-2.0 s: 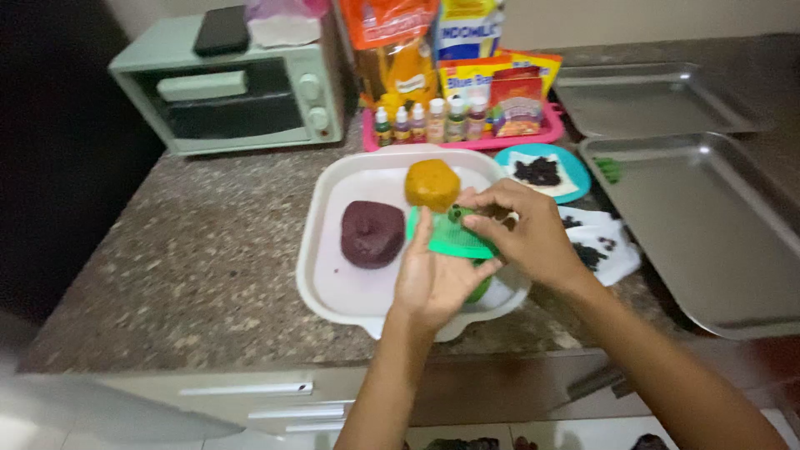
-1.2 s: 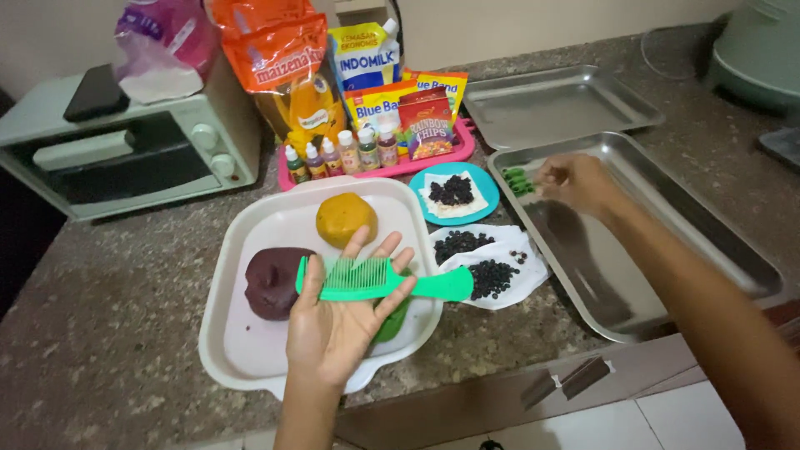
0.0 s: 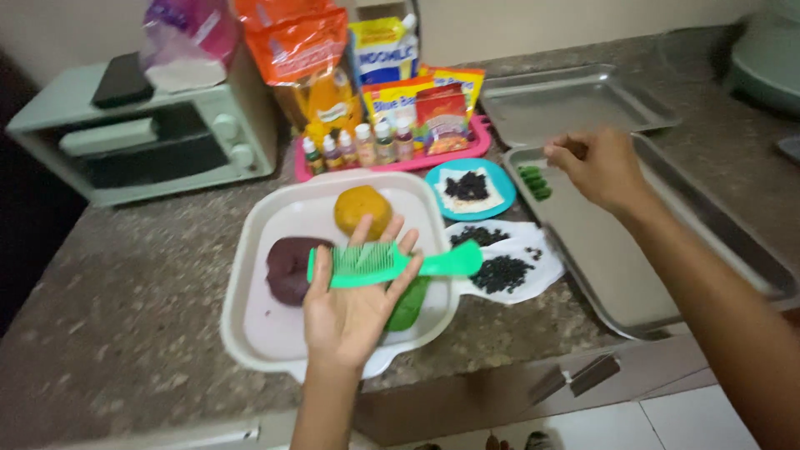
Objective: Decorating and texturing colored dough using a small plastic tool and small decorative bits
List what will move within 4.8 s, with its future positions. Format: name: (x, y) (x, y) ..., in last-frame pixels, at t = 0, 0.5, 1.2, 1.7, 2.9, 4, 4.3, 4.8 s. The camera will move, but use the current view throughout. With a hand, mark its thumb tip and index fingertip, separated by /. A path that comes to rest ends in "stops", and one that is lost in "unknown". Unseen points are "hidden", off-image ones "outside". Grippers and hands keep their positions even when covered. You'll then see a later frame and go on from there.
green plastic comb: (394, 264) (371, 255) (375, 255) (376, 254) (386, 263) (373, 256) (376, 256) (380, 257)
left hand: (321, 246)/(369, 221) (301, 254)/(331, 219) (307, 252)/(338, 220) (306, 252)/(338, 220) (329, 248)/(368, 222) (304, 260)/(334, 230) (306, 258)/(335, 225) (311, 259)/(339, 226)
right hand: (547, 149)/(548, 153) (436, 283)/(425, 271) (441, 277)/(423, 264) (434, 283)/(425, 275) (358, 314)/(351, 313) (439, 281)/(424, 273) (437, 287)/(431, 290) (432, 294)/(431, 297)

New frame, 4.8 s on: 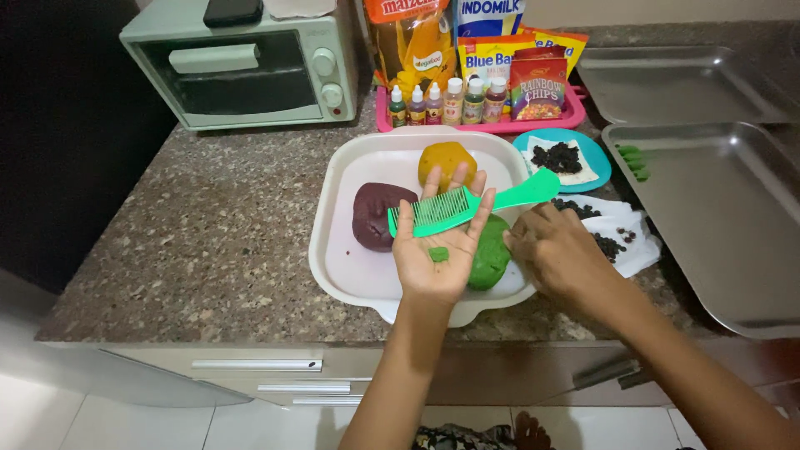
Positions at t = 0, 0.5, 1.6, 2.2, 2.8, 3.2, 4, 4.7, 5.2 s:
small green dough piece: (439, 254) (438, 254) (435, 253) (438, 251) (440, 254) (438, 259) (449, 249) (448, 240) (437, 239)
left hand: (402, 198)/(435, 168) (401, 200)/(434, 169) (400, 198)/(434, 170) (404, 192)/(440, 163) (414, 192)/(451, 163) (417, 192)/(457, 167) (429, 190)/(471, 174) (425, 190)/(451, 167) (404, 190)/(426, 161)
right hand: (515, 252)/(511, 255) (523, 253)/(526, 259) (516, 243)/(515, 248) (506, 250)/(505, 235) (444, 260)/(438, 245) (438, 265)/(439, 259) (457, 253)/(452, 250) (461, 231)/(454, 225) (498, 237)/(495, 236)

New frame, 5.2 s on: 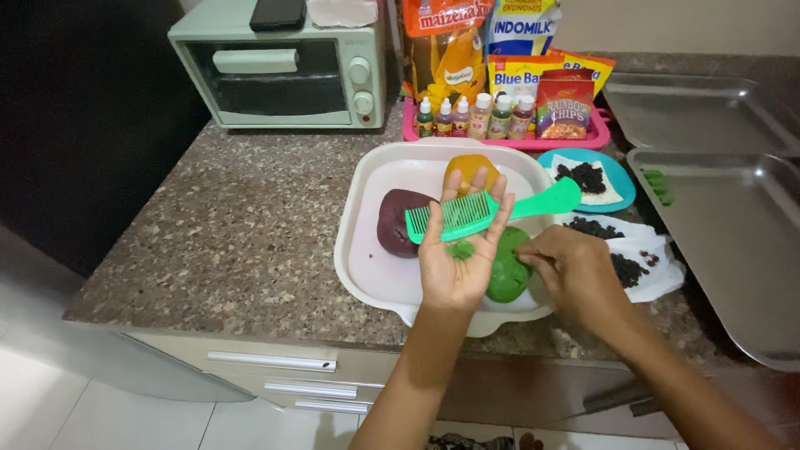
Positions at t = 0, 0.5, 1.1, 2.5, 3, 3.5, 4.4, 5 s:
green plastic comb: (492, 211) (500, 217) (502, 220) (533, 235) (521, 234) (509, 230) (542, 233) (514, 231)
small green dough piece: (461, 250) (464, 254) hidden (477, 268) hidden hidden hidden hidden
left hand: (433, 199)/(456, 173) (446, 200)/(474, 175) (451, 201)/(486, 180) (431, 206)/(476, 170) (446, 202)/(482, 182) (441, 198)/(480, 178) (444, 193)/(490, 164) (466, 214)/(471, 172)
right hand: (522, 253)/(519, 251) (471, 259)/(461, 250) (465, 269)/(461, 270) (467, 202)/(439, 138) (409, 215)/(405, 158) (405, 267)/(387, 198) (447, 193)/(439, 133) (411, 282)/(398, 219)

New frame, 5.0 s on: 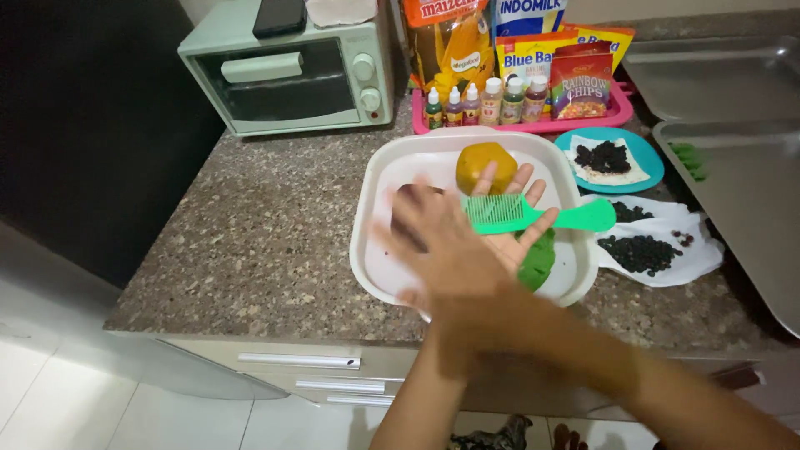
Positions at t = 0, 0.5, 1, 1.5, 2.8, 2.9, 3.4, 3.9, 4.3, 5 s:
green plastic comb: (531, 216) (548, 209) (569, 219) (529, 224) (541, 216) (542, 216) (531, 229) (545, 224) (529, 223) (535, 221)
small green dough piece: hidden hidden hidden hidden (493, 217) (495, 216) (503, 208) (511, 201) (505, 200) (502, 204)
left hand: (480, 202)/(483, 158) (439, 176)/(490, 147) (444, 174)/(507, 152) (483, 180)/(529, 172) (476, 179)/(523, 170) (480, 182)/(525, 170) (484, 180)/(533, 172) (492, 185)/(531, 164) (464, 175)/(519, 172) (461, 172)/(506, 183)
right hand: (424, 276)/(408, 213) (456, 205)/(446, 146) (459, 150)/(464, 102) (490, 107)/(503, 72) (488, 180)/(487, 162) (485, 167)/(482, 150) (496, 133)/(501, 125) (542, 131)/(549, 128) (502, 210)/(499, 186) (492, 205)/(490, 181)

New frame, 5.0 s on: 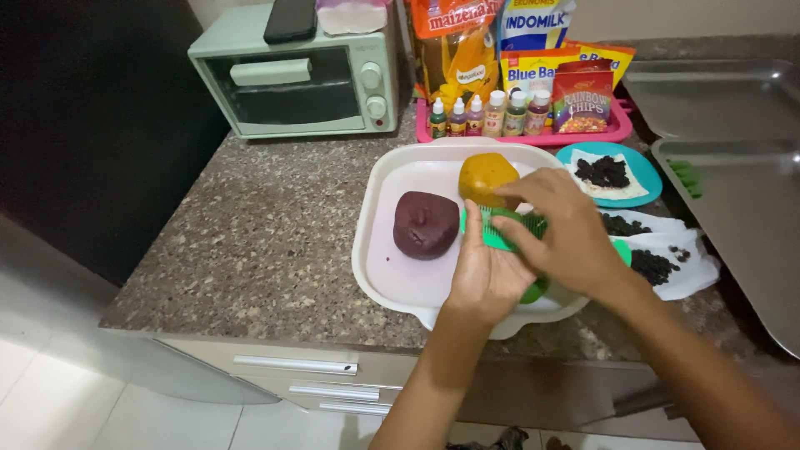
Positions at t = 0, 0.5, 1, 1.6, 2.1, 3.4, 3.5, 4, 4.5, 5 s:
left hand: (464, 184)/(508, 197) (480, 183)/(512, 192) (483, 199)/(522, 186) (492, 202)/(532, 190) stops
right hand: (494, 218)/(493, 194) (504, 222)/(498, 212) (578, 198)/(575, 184) (662, 271)/(658, 260) (632, 272)/(631, 261) (667, 279)/(661, 266) (661, 283)/(656, 268) (665, 272)/(654, 278) (672, 291)/(670, 298) (662, 292)/(668, 300)

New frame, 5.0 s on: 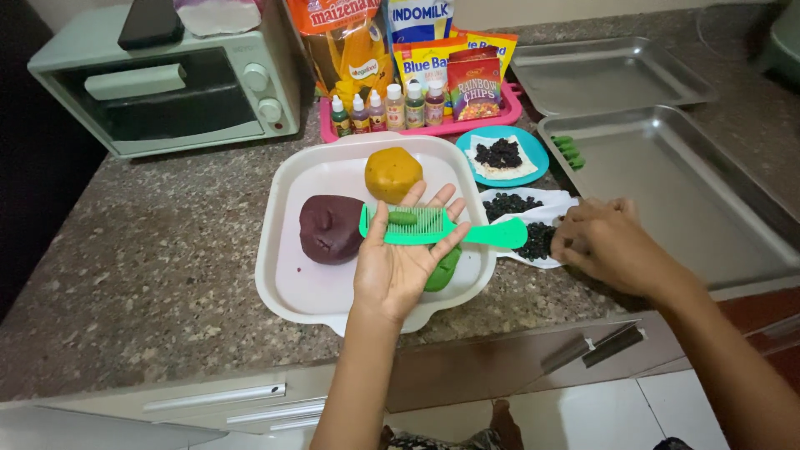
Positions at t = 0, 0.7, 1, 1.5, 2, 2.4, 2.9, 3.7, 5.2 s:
green plastic comb: (442, 229) (429, 232) (429, 236) (429, 235) (446, 232) (444, 228) (444, 228) (426, 234) (439, 230)
left hand: (383, 199)/(424, 182) (387, 200)/(424, 184) (389, 198)/(415, 196) (391, 197)/(409, 208) (392, 201)/(429, 185) stops
right hand: (556, 259)/(561, 266) (416, 207)/(418, 206) (403, 209)/(410, 212) (402, 214)/(410, 216) (529, 196)/(526, 198) (563, 250)/(565, 254) (566, 249)/(568, 257) (404, 213)/(410, 223) (421, 226)/(416, 207)

